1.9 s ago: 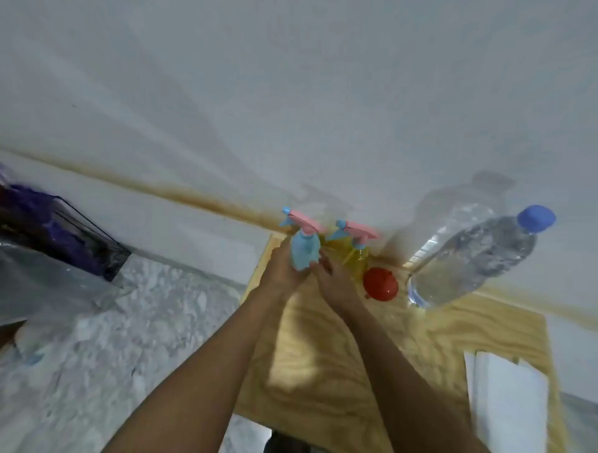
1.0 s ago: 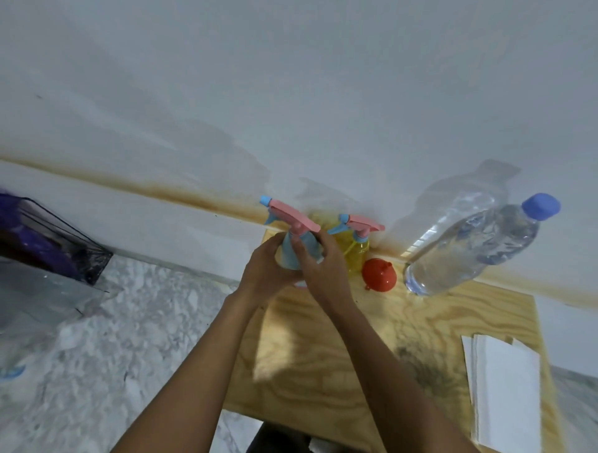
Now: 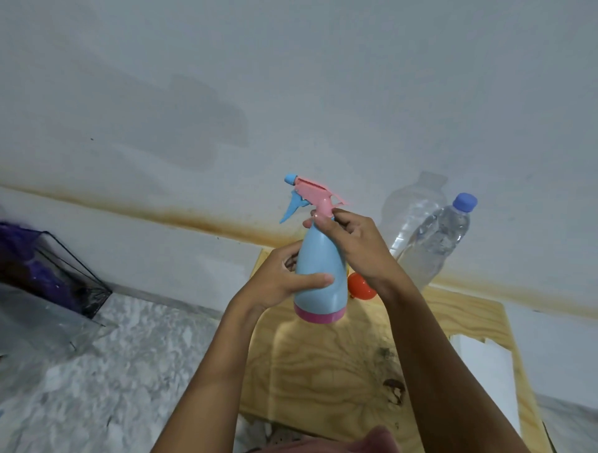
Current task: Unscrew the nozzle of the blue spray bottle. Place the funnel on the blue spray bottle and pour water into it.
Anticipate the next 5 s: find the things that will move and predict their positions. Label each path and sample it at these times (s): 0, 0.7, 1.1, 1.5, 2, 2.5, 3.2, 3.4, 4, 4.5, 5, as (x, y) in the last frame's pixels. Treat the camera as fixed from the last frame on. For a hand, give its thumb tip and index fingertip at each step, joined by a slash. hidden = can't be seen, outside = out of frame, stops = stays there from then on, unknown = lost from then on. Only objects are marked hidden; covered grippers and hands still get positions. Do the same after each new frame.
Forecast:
light blue spray bottle body: (320, 274) (329, 269) (333, 267) (330, 267) (330, 268) (336, 300) (337, 331) (336, 331) (333, 333) (336, 332) (339, 331)
pink and blue spray nozzle with tube: (312, 194) (341, 199) (354, 200) (347, 200) (339, 203) (464, 199) (373, 307) (369, 310) stops
left hand: (332, 277)/(329, 251) (347, 271)/(335, 243) (351, 272)/(340, 239) (353, 273)/(336, 238) (352, 275)/(331, 240) (357, 309)/(331, 278) (364, 339)/(338, 307) (358, 335)/(342, 310) (357, 336)/(338, 312) (355, 336)/(337, 311) (359, 327)/(333, 280)
right hand: (316, 215)/(308, 220) (333, 219)/(338, 211) (339, 220)/(344, 212) (331, 220)/(343, 212) (339, 223)/(340, 216) (446, 218)/(438, 211) (376, 315)/(381, 326) (376, 321)/(377, 322) (367, 286)/(374, 281) (372, 271)/(371, 270) (387, 266)/(388, 259)

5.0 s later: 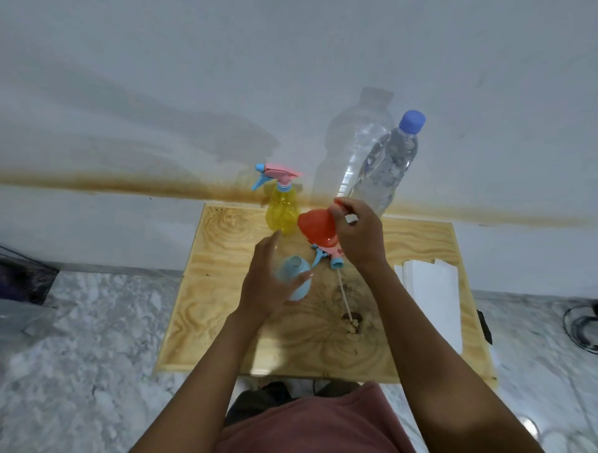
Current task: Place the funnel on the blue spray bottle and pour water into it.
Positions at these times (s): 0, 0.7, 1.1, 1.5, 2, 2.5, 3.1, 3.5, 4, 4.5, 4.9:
red plastic funnel: (320, 227) (301, 235) (300, 252) (300, 257) (297, 254) stops
large clear water bottle: (383, 173) (383, 173) (383, 173) (383, 173) (383, 173) (383, 173) (386, 178) (391, 180) (410, 220) (412, 236) (411, 240)
blue bottle cap: (412, 121) (412, 121) (412, 121) (412, 121) (412, 121) (412, 121) (412, 122) (417, 128) (439, 161) (450, 182) (456, 180)
left hand: (310, 274)/(279, 230) (280, 230)/(279, 237) (283, 254)/(271, 240) (283, 251)/(277, 252) (277, 244)/(280, 241) (290, 222)/(279, 210) (410, 185)/(390, 149) (412, 186)/(393, 152) (428, 224)/(413, 185) (436, 239)/(405, 195) (451, 218)/(415, 180)
right hand: (334, 206)/(335, 199) (322, 233)/(318, 220) (318, 242)/(310, 239) (317, 243)/(309, 244) (317, 241)/(312, 243) (354, 229)/(349, 220) (399, 138)/(409, 120) (408, 136)/(413, 125) (429, 171)/(432, 157) (433, 193)/(437, 170) (435, 175)/(439, 168)

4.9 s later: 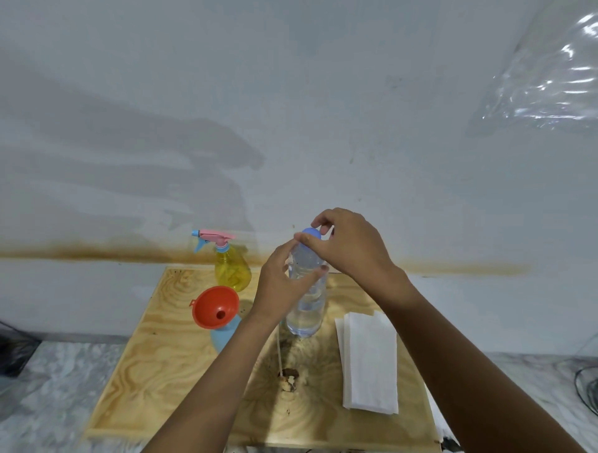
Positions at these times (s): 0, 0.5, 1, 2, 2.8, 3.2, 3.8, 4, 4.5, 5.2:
blue bottle cap: (311, 234) (311, 237) (311, 236) (310, 234) (327, 234) (338, 330) (315, 364) stops
left hand: (326, 266)/(304, 236) (324, 267)/(315, 247) (325, 266)/(315, 248) (326, 267)/(303, 237) (326, 265)/(302, 238) (326, 265)/(303, 240) (324, 267)/(300, 241) (326, 266)/(302, 242) (309, 263)/(304, 239) (301, 258)/(299, 231)
right hand: (298, 231)/(311, 225) (297, 236)/(312, 234) (297, 241)/(315, 229) (304, 237)/(306, 229) (322, 243)/(318, 220) (332, 335)/(337, 318) (313, 363)/(314, 349) (319, 318)/(331, 300) (298, 285)/(324, 246) (294, 269)/(316, 235)

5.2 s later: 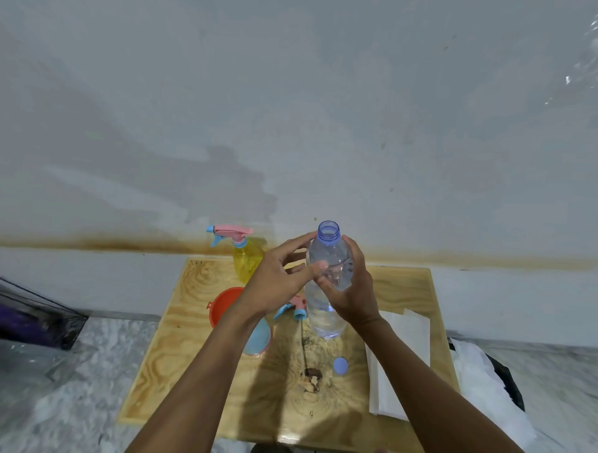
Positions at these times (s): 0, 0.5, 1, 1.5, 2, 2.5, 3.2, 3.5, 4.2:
large clear water bottle: (328, 282) (330, 273) (318, 335) (311, 365) (306, 373) (308, 381) (311, 383) (309, 385) (315, 384)
left hand: (323, 264)/(320, 232) (259, 243)/(256, 221) (216, 302)/(215, 291) (215, 303)/(220, 298) stops
right hand: (315, 273)/(340, 235) (319, 260)/(345, 215) (291, 306)/(302, 254) (272, 329)/(284, 281) (262, 335)/(267, 295) (260, 340)/(266, 300) (262, 338)/(262, 309) (261, 338)/(258, 310) (259, 340)/(267, 306)

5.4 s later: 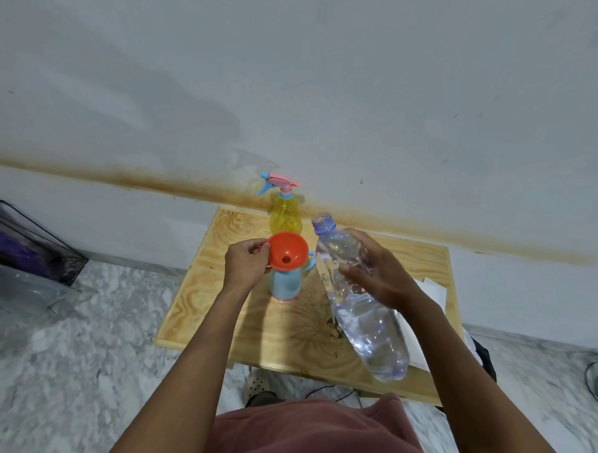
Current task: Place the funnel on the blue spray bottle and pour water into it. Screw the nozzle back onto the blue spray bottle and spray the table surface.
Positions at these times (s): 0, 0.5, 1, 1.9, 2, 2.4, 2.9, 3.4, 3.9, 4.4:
red plastic funnel: (287, 251) (285, 251) (285, 251) (287, 252) (286, 253) (291, 257) (305, 258) (316, 285) (322, 303) (315, 305)
large clear water bottle: (360, 299) (385, 238) (379, 227) stops
left hand: (266, 244)/(270, 242) (266, 244)/(269, 242) (267, 242)/(270, 239) (266, 238)/(271, 238) (260, 236)/(267, 233) (285, 279)/(286, 263) (290, 278)/(285, 259) stops
right hand: (338, 264)/(337, 230) (382, 211)/(406, 183) (374, 209)/(407, 190) (302, 244)/(307, 241) (301, 246)/(303, 246) (308, 246)/(306, 243) (320, 251)/(320, 248) (334, 293)/(333, 291) (335, 326)/(339, 317) (335, 282)/(339, 273)

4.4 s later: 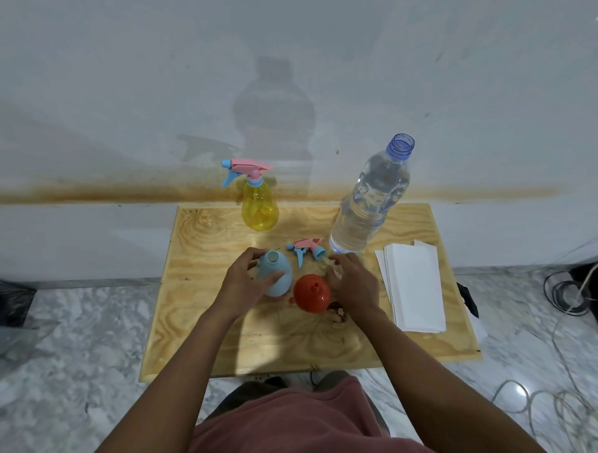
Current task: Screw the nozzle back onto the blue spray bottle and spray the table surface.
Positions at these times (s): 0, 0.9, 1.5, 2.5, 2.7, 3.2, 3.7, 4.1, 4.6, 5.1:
light blue spray bottle body: (274, 273) (273, 271) (263, 247) (218, 235) (218, 236) (220, 236) (219, 232) (219, 232) (226, 234) (230, 238)
pink and blue spray nozzle with tube: (306, 247) (303, 239) (308, 131) (207, 163) (202, 168) (218, 157) (217, 152) (205, 161) (201, 167) (199, 168)
left hand: (282, 273)/(271, 256) (288, 283)/(271, 252) (278, 257)/(258, 225) (237, 237)/(217, 204) (237, 238)/(216, 203) (241, 237)/(219, 201) (239, 230)/(220, 195) (238, 230)/(219, 195) (237, 234)/(224, 207) (245, 237)/(225, 206)
right hand: (328, 267)/(330, 256) (311, 251)/(317, 243) (300, 161)/(295, 150) (206, 191)/(210, 173) (202, 198)/(211, 180) (207, 191)/(216, 174) (209, 188)/(216, 169) (211, 191)/(209, 182) (205, 188)/(207, 183) (202, 190)/(211, 178)

